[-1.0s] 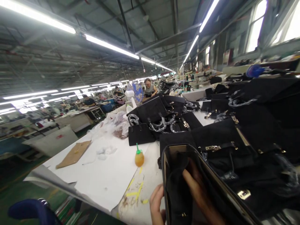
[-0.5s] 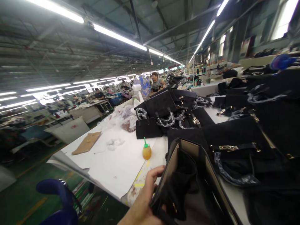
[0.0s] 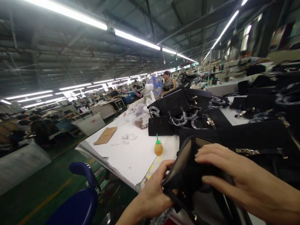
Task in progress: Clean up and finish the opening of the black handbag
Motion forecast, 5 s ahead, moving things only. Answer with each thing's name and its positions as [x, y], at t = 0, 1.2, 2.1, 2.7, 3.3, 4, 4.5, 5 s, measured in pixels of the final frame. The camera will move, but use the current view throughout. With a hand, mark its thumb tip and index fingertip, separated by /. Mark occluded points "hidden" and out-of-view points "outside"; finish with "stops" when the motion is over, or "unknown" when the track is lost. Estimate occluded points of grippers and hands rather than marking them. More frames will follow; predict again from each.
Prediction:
black handbag: [202, 187] [196, 193] [193, 188] [193, 181] [191, 180] [188, 180] [192, 178] [194, 179]
left hand: [176, 195]/[178, 166] [167, 171]/[168, 164] [166, 167]/[169, 164] [166, 163]/[166, 169] [167, 163]/[167, 169] [179, 157]/[174, 153] [182, 154]/[185, 149] unknown

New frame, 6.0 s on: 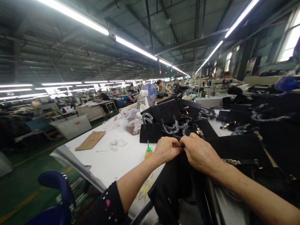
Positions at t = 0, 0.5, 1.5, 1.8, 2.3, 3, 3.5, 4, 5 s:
black handbag: [183, 189] [182, 189] [187, 181] [182, 180] [183, 179] [184, 177] [184, 178] [185, 179] [185, 181]
left hand: [181, 151]/[181, 152] [152, 152]/[150, 150] [180, 152]/[178, 152] [178, 146]/[176, 148] [179, 144]/[177, 146] [179, 143]/[177, 145] [180, 143]/[177, 145] [180, 144]/[177, 145] [174, 141]/[174, 144]
right hand: [187, 146]/[182, 147] [210, 188]/[204, 163] [203, 166]/[207, 161] [200, 155]/[205, 153] [200, 150]/[204, 152] [196, 147]/[196, 148] [194, 147]/[197, 150] [187, 146]/[192, 148] [184, 145]/[187, 147]

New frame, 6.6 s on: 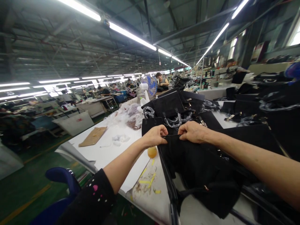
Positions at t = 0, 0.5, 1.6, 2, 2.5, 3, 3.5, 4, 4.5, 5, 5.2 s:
black handbag: [199, 172] [198, 174] [198, 176] [193, 179] [198, 179] [196, 181] [193, 181] [197, 182] [202, 184] [189, 165] [195, 172]
left hand: [168, 144]/[167, 135] [168, 144]/[165, 140] [168, 142]/[166, 141] [166, 147]/[165, 145] [168, 143]/[166, 145] [161, 151]/[164, 142] [162, 145]/[160, 146] [168, 143]/[167, 146] [152, 138]/[158, 147] [145, 150]/[148, 147] [138, 136]/[138, 129]
right hand: [182, 138]/[180, 139] [181, 137]/[180, 139] [172, 139]/[172, 141] [171, 142]/[172, 143] [172, 142]/[172, 143] [172, 141]/[174, 143] [171, 142]/[172, 144] [171, 145]/[171, 145] [174, 144]/[180, 148] [200, 117]/[198, 125] [185, 130]/[189, 137]

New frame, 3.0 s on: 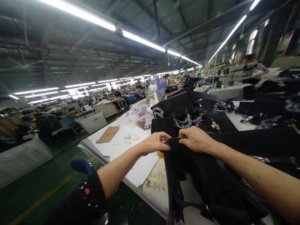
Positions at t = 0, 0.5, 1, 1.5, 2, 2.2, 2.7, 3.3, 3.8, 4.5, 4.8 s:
black handbag: [206, 181] [203, 182] [207, 182] [212, 185] [198, 165] [205, 171] [175, 177] [169, 170] stops
left hand: [170, 150]/[173, 141] [171, 144]/[169, 145] [177, 143]/[176, 146] [162, 137]/[167, 146] [155, 148]/[157, 146] [149, 134]/[149, 129] [168, 159]/[173, 147] [166, 150]/[168, 143] [173, 145]/[174, 143] [173, 144]/[177, 144] [179, 144]/[177, 143]
right hand: [181, 141]/[183, 143] [180, 142]/[181, 144] [180, 145]/[180, 145] [183, 144]/[189, 148] [210, 118]/[208, 125] [194, 130]/[199, 137] [185, 156]/[184, 150] [188, 152]/[186, 151] stops

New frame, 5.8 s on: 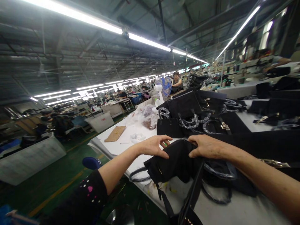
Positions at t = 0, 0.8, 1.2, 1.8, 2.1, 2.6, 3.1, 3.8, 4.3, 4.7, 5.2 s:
black handbag: [174, 166] [179, 166] [178, 167] [178, 167] [178, 167] [178, 167] [178, 166] [178, 166] [179, 168] stops
left hand: [169, 159]/[174, 141] [178, 146]/[177, 145] [180, 146]/[178, 145] [181, 144]/[178, 145] [181, 143]/[182, 143] [181, 143]/[181, 144] [178, 145]/[177, 144] [178, 142]/[177, 144] [180, 146]/[179, 145] [180, 143]/[179, 145] [181, 149]/[182, 151]
right hand: [192, 156]/[191, 149] [193, 155]/[195, 152] [192, 155]/[193, 152] [193, 152]/[199, 153] [192, 152]/[198, 153] [192, 151]/[198, 153] [192, 151]/[199, 154] [192, 151]/[198, 153] [193, 152]/[198, 154] [192, 150]/[197, 153] [193, 150]/[200, 152]

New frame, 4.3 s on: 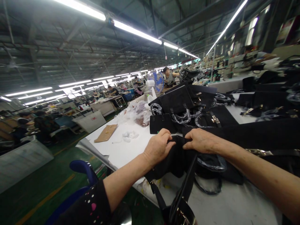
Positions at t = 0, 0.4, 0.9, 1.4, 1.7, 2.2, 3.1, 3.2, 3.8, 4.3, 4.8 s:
left hand: [173, 142]/[171, 142] [173, 139]/[172, 142] [173, 145]/[174, 147] [174, 147]/[170, 146] [174, 140]/[175, 138] [176, 138]/[175, 140] [173, 139]/[173, 142] [173, 139]/[173, 141] [173, 137]/[173, 139] stops
right hand: [185, 148]/[190, 149] [184, 146]/[190, 148] [186, 146]/[192, 147] [185, 146]/[190, 147] [184, 145]/[190, 148] [185, 146]/[190, 148] [185, 145]/[191, 147] [185, 144]/[192, 147] [184, 141]/[193, 147] [184, 139]/[185, 142] [179, 136]/[181, 139]

